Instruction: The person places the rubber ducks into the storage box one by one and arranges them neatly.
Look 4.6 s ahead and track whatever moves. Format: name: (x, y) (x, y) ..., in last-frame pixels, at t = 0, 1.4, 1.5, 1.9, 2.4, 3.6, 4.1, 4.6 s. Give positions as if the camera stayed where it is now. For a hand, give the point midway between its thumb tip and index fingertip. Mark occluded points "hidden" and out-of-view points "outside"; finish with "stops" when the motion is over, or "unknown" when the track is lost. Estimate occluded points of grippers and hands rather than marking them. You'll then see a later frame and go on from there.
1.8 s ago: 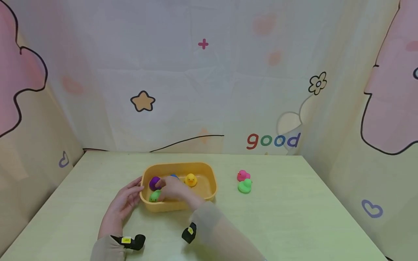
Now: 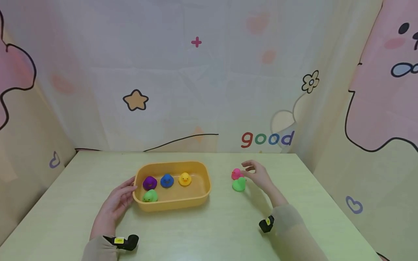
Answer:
right hand: (242, 165) (241, 174) (241, 173) (242, 175) (242, 180) (245, 172) (241, 178) (240, 183)

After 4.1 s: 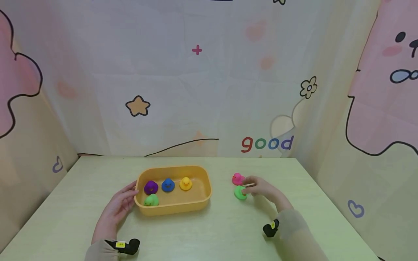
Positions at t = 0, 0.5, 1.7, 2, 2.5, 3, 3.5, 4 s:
green rubber duck: (240, 193) (241, 192) (240, 184) (238, 176) (221, 168) (191, 173) (172, 185) (168, 193)
right hand: (241, 182) (241, 186) (240, 180) (239, 172) (222, 165) (194, 170) (176, 181) (171, 189)

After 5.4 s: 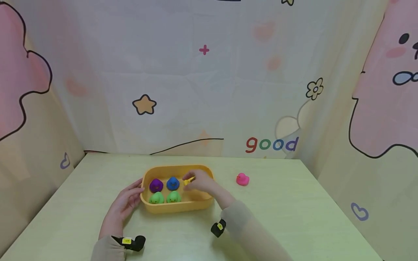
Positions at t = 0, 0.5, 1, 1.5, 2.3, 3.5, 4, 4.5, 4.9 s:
right hand: (187, 180) (225, 162) (240, 167) (242, 172) (242, 175) (241, 178) (241, 179) (242, 172) (240, 171)

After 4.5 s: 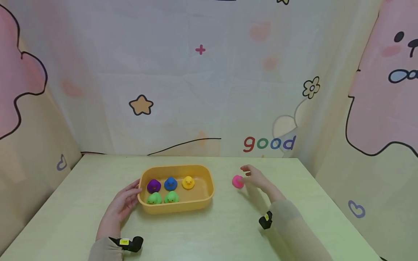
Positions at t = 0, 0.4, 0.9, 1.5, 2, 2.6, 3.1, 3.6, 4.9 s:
pink rubber duck: (238, 182) (238, 182) (238, 181) (239, 180) (236, 171) (208, 165) (191, 177) (188, 185) (189, 195)
right hand: (240, 171) (238, 171) (237, 177) (237, 176) (234, 166) (207, 163) (193, 174) (191, 182) (195, 188)

